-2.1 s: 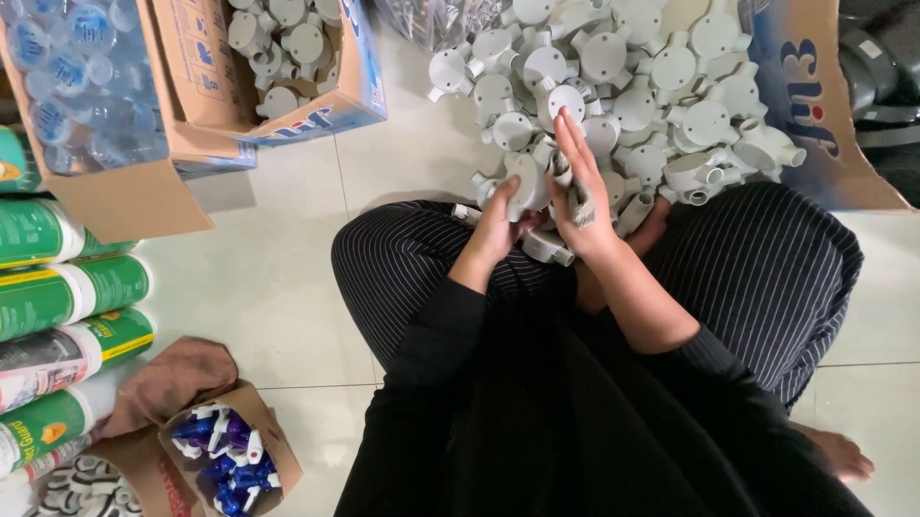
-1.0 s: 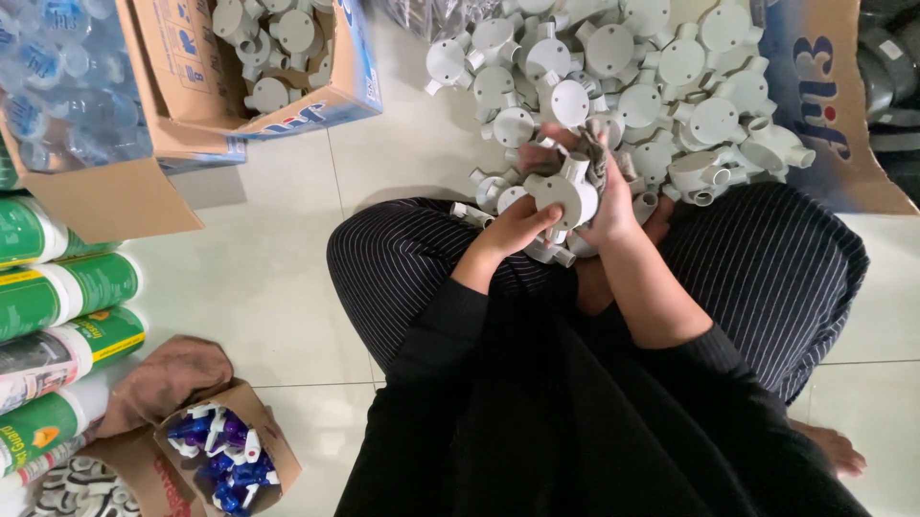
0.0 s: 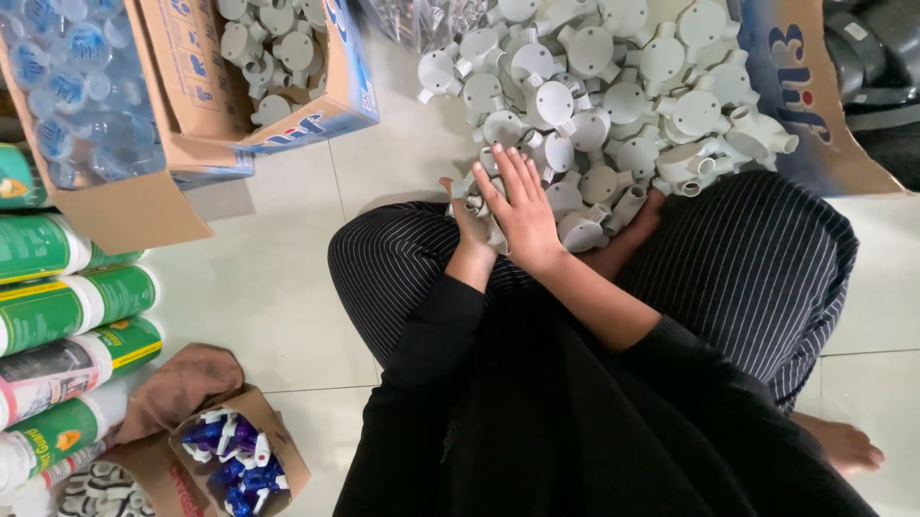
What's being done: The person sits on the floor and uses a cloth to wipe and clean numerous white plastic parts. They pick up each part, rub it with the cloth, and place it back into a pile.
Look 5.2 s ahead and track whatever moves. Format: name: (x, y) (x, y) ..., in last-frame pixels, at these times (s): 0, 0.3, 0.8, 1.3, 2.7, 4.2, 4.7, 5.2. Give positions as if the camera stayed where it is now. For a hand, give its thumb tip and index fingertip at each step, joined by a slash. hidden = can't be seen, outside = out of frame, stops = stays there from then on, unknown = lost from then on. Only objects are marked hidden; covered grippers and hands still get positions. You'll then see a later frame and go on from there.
gray-brown cloth: (497, 201) (522, 184) (565, 160) (519, 190) (568, 146) (537, 165) (537, 171) (505, 229)
white round plastic junction box: (484, 211) (496, 200) (517, 206) (473, 169) (514, 154) hidden hidden hidden
white round plastic junction box: hidden hidden hidden hidden hidden hidden (502, 167) (488, 186)
left hand: (445, 161)/(498, 149) (445, 171)/(500, 158) (487, 200)/(509, 188) (425, 169)/(470, 148) (518, 169)/(509, 139) (502, 178)/(483, 175) (489, 146)/(496, 149) (500, 154)/(510, 144)
right hand: (492, 202)/(475, 166) (516, 183)/(509, 148) (540, 156)/(538, 158) (498, 179)/(504, 146) (555, 134)/(552, 122) (522, 150)/(519, 148) (507, 164)/(531, 128) (487, 208)/(492, 158)

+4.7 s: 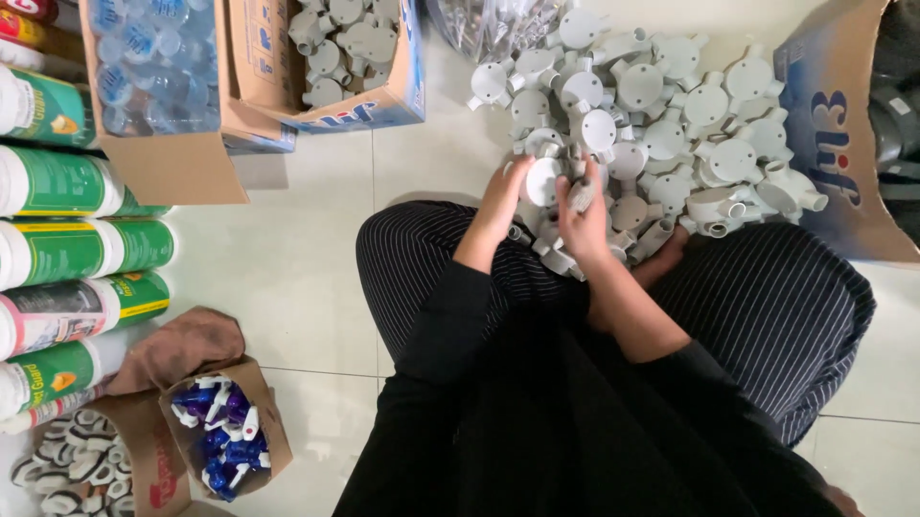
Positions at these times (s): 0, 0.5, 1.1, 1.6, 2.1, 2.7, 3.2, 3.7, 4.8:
gray-brown cloth: (581, 190) (544, 238) (555, 218) (535, 234) (567, 205) (555, 207) (583, 185) (631, 188) (607, 181)
white round plastic junction box: (543, 181) (530, 196) hidden hidden (538, 214) (542, 208) (564, 182) (569, 195) (557, 182)
left hand: (537, 159)/(539, 163) (548, 167)/(557, 160) (542, 170)/(543, 172) (518, 163)/(548, 159) (498, 161)/(548, 159) (522, 174)/(553, 154) (563, 178)/(570, 167) (566, 197)/(560, 163) (545, 178)/(551, 136)
right hand: (553, 178)/(581, 148) (530, 216)/(544, 169) (540, 202)/(561, 156) (526, 223)/(538, 174) (550, 196)/(550, 194) (553, 210)/(545, 177) (566, 193)/(568, 189) (658, 149)/(632, 165) (592, 167)/(599, 162)

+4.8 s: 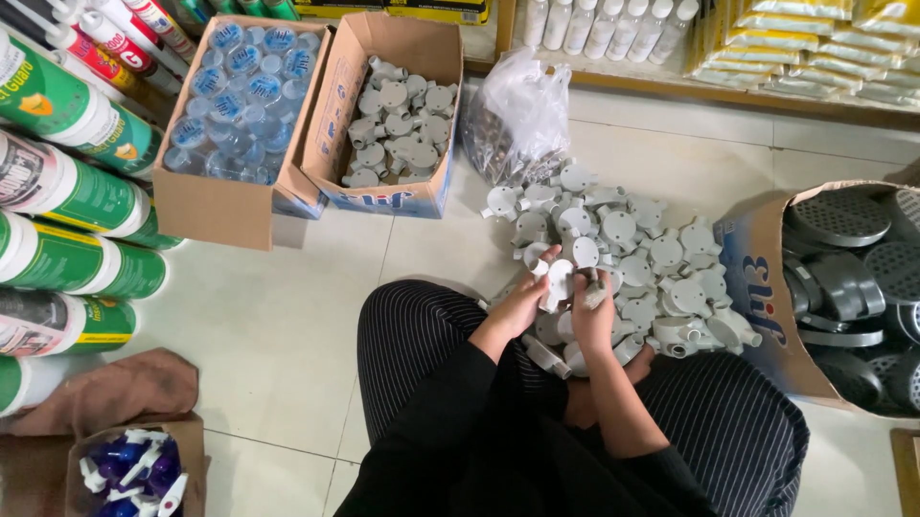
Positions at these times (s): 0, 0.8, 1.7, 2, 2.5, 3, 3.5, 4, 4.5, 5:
gray-brown cloth: (594, 290) (550, 313) (555, 315) (555, 314) (567, 296) (521, 326) (510, 281) (543, 301) (548, 333) (581, 335)
white round plastic junction box: (556, 281) (543, 305) hidden hidden hidden hidden hidden hidden hidden hidden
white round plastic junction box: (502, 201) (502, 201) (502, 201) (502, 201) (517, 234) (521, 259) (524, 283) (528, 306) (532, 318) (551, 344)
left hand: (549, 275)/(554, 245) (568, 273)/(565, 281) (491, 198)/(480, 189) (492, 219)/(477, 209) (513, 234)/(507, 226) (511, 270)/(536, 270) (507, 254)/(542, 263) (521, 277)/(557, 291) (521, 295)/(537, 290) (549, 316)/(547, 312)
right hand: (584, 276)/(588, 275) (544, 298)/(571, 263) (583, 284)/(555, 285) (578, 282)/(554, 287) (601, 269)/(583, 270) (503, 322)/(515, 282) (499, 293)/(502, 266) (550, 320)/(549, 278) (532, 340)/(546, 308) (575, 327)/(570, 348)

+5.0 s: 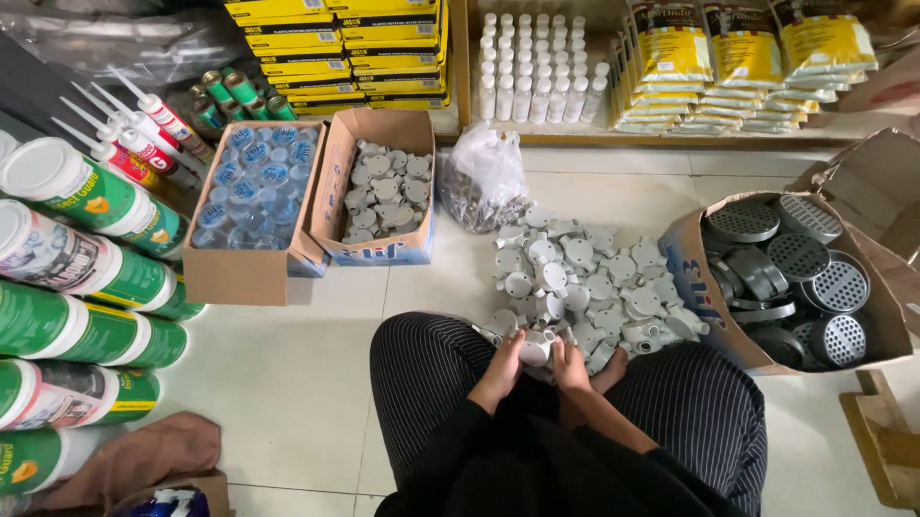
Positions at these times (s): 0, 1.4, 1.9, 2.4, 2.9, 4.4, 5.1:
gray-brown cloth: (561, 342) (520, 366) (543, 337) (523, 334) (520, 338) (537, 331) (554, 317)
white round plastic junction box: (535, 349) hidden (526, 346) (506, 335) (510, 340) hidden hidden
left hand: (529, 325)/(528, 325) (509, 328)/(534, 329) (517, 329)/(528, 329) (482, 317)/(496, 317) (483, 311)/(495, 311) (496, 327)/(488, 323) (523, 323)/(512, 316)
right hand: (554, 335)/(553, 355) (514, 364)/(512, 347) (546, 332)/(537, 320) (512, 339)/(511, 313) (498, 364)/(510, 344) (541, 318)/(542, 343) (570, 303)/(567, 318)

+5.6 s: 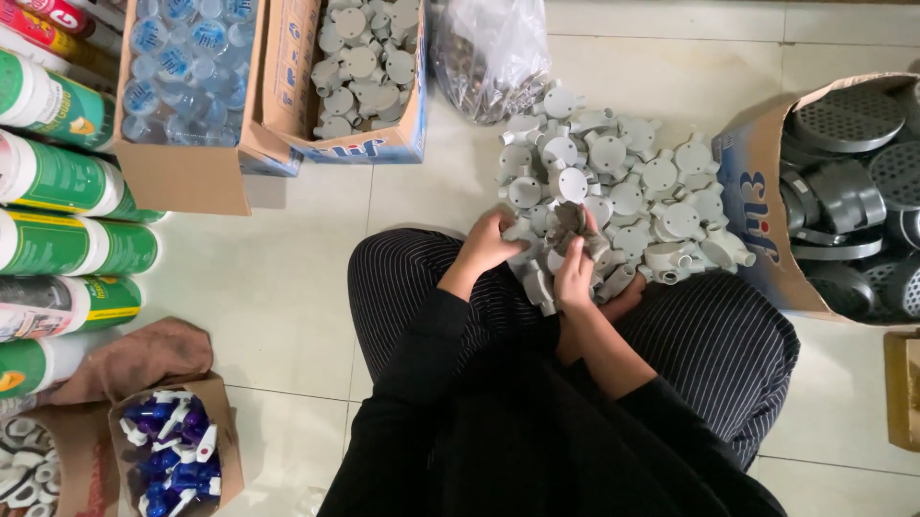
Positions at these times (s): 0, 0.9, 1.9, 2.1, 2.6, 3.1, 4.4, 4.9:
gray-brown cloth: (574, 230) (539, 243) (565, 221) (548, 232) (549, 247) (582, 229) (539, 245) (527, 243)
white round plastic junction box: (522, 234) (513, 241) (529, 233) (509, 222) (521, 235) (514, 236) (509, 247) (471, 232)
left hand: (537, 243)/(523, 226) (518, 218)/(528, 233) (544, 247)/(521, 202) (503, 206)/(498, 191) (515, 210)/(526, 210) (485, 206)/(519, 196) (483, 204)/(515, 224) (435, 217)/(471, 212)
right hand: (578, 234)/(584, 208) (529, 236)/(538, 200) (553, 219)/(554, 241) (529, 227)/(551, 255) (531, 243)/(535, 231) (577, 225)/(564, 217) (528, 237)/(520, 206) (506, 241)/(510, 250)

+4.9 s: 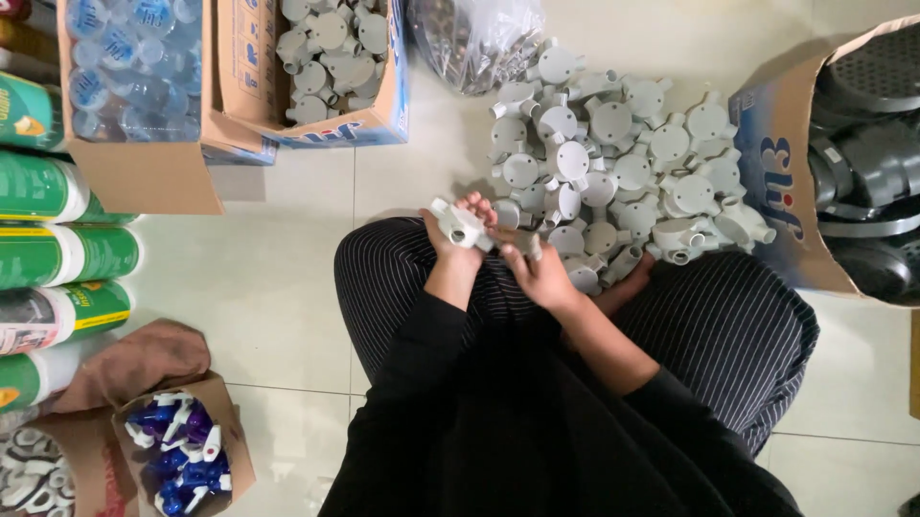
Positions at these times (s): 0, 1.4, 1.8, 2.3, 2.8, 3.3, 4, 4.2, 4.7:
gray-brown cloth: (520, 241) (567, 209) (508, 264) (538, 243) (603, 204) (559, 233) (566, 214) (545, 234) (560, 251)
white round plastic junction box: (460, 225) (290, 32) stops
white round plastic junction box: hidden (530, 221) (491, 218) (519, 229) (556, 244) (546, 283) (531, 230) (515, 222) (515, 233)
left hand: (423, 207)/(461, 199) (518, 220)/(513, 218) (468, 199)/(506, 184) (515, 207)/(544, 205) (561, 256)/(556, 230) (548, 281)/(539, 278) (537, 206)/(542, 200) (510, 199)/(520, 200) (512, 195)/(534, 194)
right hand: (496, 240)/(501, 249) (550, 200)/(540, 187) (489, 256)/(501, 209) (516, 236)/(524, 207) (625, 188)/(595, 182) (538, 235)/(558, 255) (567, 203)/(549, 182) (529, 232)/(526, 196) (566, 247)/(542, 215)

